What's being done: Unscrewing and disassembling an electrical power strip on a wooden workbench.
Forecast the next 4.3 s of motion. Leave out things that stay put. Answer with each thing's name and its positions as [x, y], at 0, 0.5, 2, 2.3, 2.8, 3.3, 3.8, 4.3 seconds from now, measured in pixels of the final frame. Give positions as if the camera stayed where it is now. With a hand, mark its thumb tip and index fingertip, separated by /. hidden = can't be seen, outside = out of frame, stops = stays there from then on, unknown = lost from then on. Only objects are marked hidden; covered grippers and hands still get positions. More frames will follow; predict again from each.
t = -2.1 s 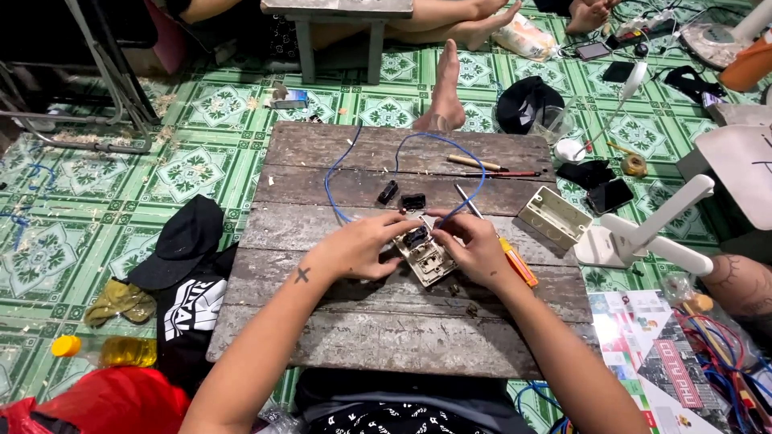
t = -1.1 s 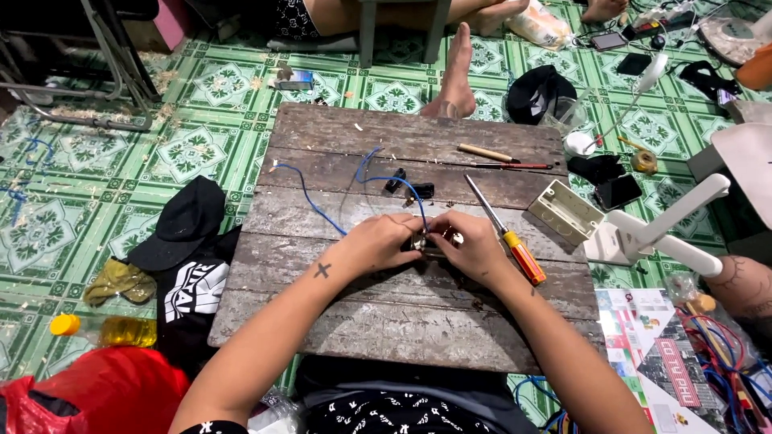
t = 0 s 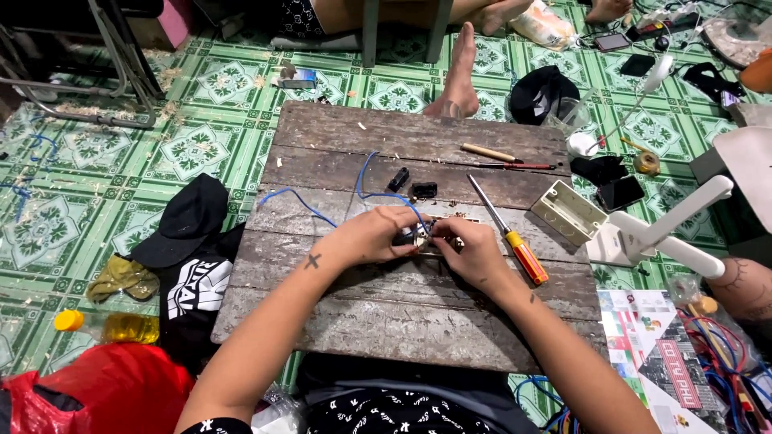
cream power strip socket plate: [432, 236] [438, 237] [444, 241] [446, 242] [452, 247] [452, 244] [452, 244] [455, 225]
pair of long blue wires: [368, 194] [351, 183] [331, 189] [325, 185] [327, 183] [324, 188] [321, 191] [320, 202]
left hand: [413, 251]/[418, 228] [405, 226]/[407, 215] [416, 232]/[414, 237] [411, 236]/[413, 240] [427, 248]/[429, 234] [440, 263]/[445, 214] [435, 262]/[442, 218] [436, 250]/[443, 196]
right hand: [433, 239]/[432, 232] [431, 241]/[430, 232] [438, 271]/[442, 227] [438, 269]/[441, 227] [468, 207]/[466, 201] [456, 204]/[456, 201] [454, 203]/[458, 202] [504, 180]/[502, 178]

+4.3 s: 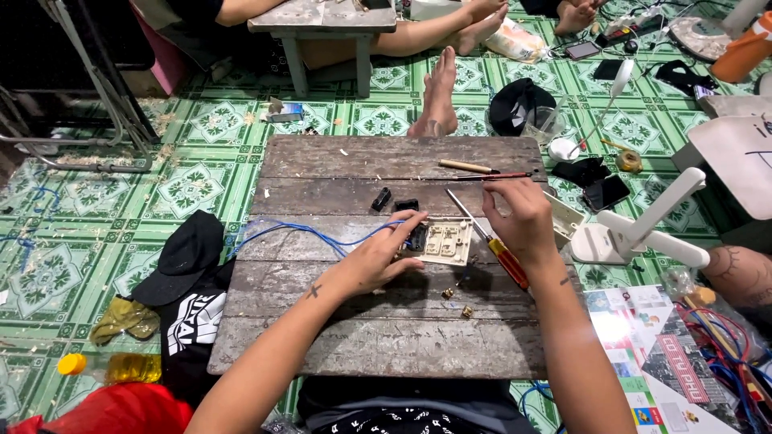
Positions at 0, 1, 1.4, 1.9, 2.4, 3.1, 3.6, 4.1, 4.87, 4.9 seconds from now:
cream power strip socket plate: [439, 240] [422, 238] [430, 226] stops
pair of long blue wires: [308, 230] [318, 215] [311, 205] [327, 206] stops
left hand: [423, 266]/[425, 214] [414, 271]/[411, 205] [420, 255]/[414, 200] [422, 248]/[417, 200] [417, 251]/[421, 205] [415, 252]/[422, 206] [415, 253]/[422, 207] [414, 253]/[421, 207] [422, 251]/[417, 205] [421, 251]/[416, 205]
right hand: [484, 193]/[481, 191] [486, 202]/[483, 195] [490, 208]/[493, 207] [447, 235]/[446, 232] [425, 237]/[424, 234] [422, 238]/[423, 235] [423, 240]/[423, 237] [420, 239]/[423, 237] [484, 221]/[483, 214] [485, 227]/[484, 219]

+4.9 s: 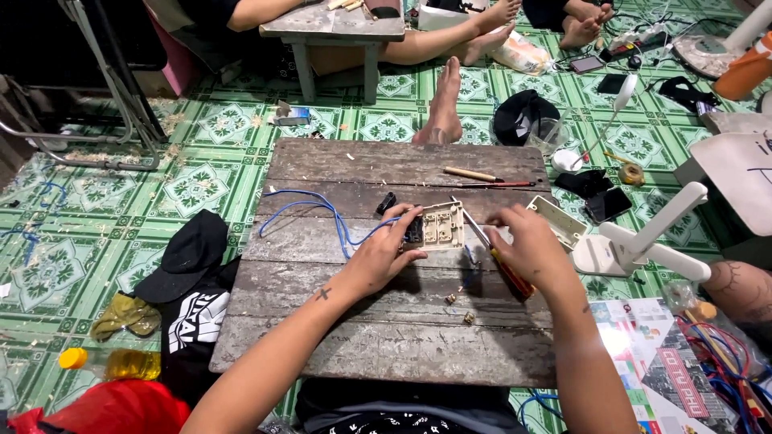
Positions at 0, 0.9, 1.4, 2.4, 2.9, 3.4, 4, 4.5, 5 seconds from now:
cream power strip socket plate: [435, 225] [444, 253] [445, 271] [442, 271] [440, 272] stops
red and yellow handled screwdriver: [492, 250] [552, 308] [514, 318] [507, 311] [506, 306] stops
left hand: [424, 255]/[420, 209] [425, 275]/[437, 234] [423, 289]/[436, 253] [421, 289]/[432, 252] [418, 290]/[431, 254] [415, 287]/[428, 252] stops
right hand: [487, 233]/[486, 226] [554, 320]/[561, 301] [527, 334]/[527, 322] [518, 328]/[521, 316] [516, 322]/[522, 310] [512, 331]/[527, 306] [508, 327]/[521, 313] [505, 325]/[514, 307] [512, 324]/[514, 307]

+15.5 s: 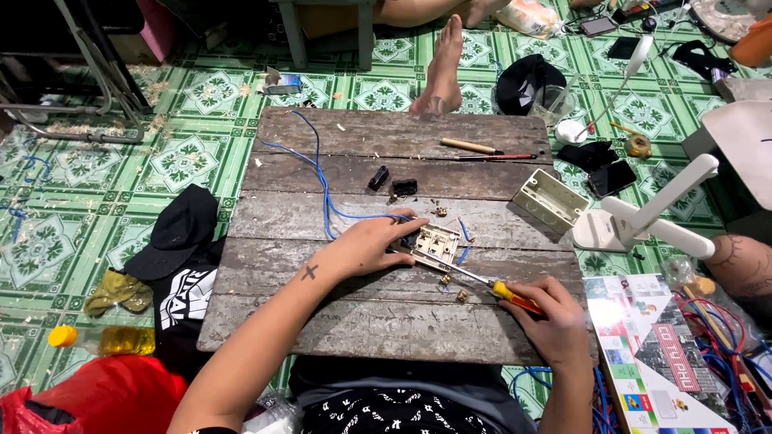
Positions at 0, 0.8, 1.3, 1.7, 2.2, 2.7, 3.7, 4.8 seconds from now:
cream power strip socket plate: [432, 244] [431, 239] [429, 244] [431, 241] [433, 246] [439, 243] [421, 243] [414, 246]
red and yellow handled screwdriver: [495, 286] [497, 280] [505, 275] [516, 270] [533, 265] [539, 266] [509, 277] [509, 277]
pair of long blue wires: [324, 186] [321, 187] [319, 191] [324, 181] [323, 186] [330, 178] [318, 192] [314, 198]
left hand: [414, 263]/[427, 220] [415, 259]/[422, 216] [409, 266]/[417, 219] [395, 247]/[395, 251] [408, 253]/[404, 263] [399, 242]/[416, 237] [402, 255]/[403, 243] [399, 258]/[401, 247]
right hand: [503, 304]/[511, 286] [508, 290]/[511, 274] [518, 283]/[515, 270] [523, 284]/[527, 268] [535, 281]/[547, 262] [547, 281]/[553, 266] [418, 259]/[417, 252] [421, 258]/[419, 253]

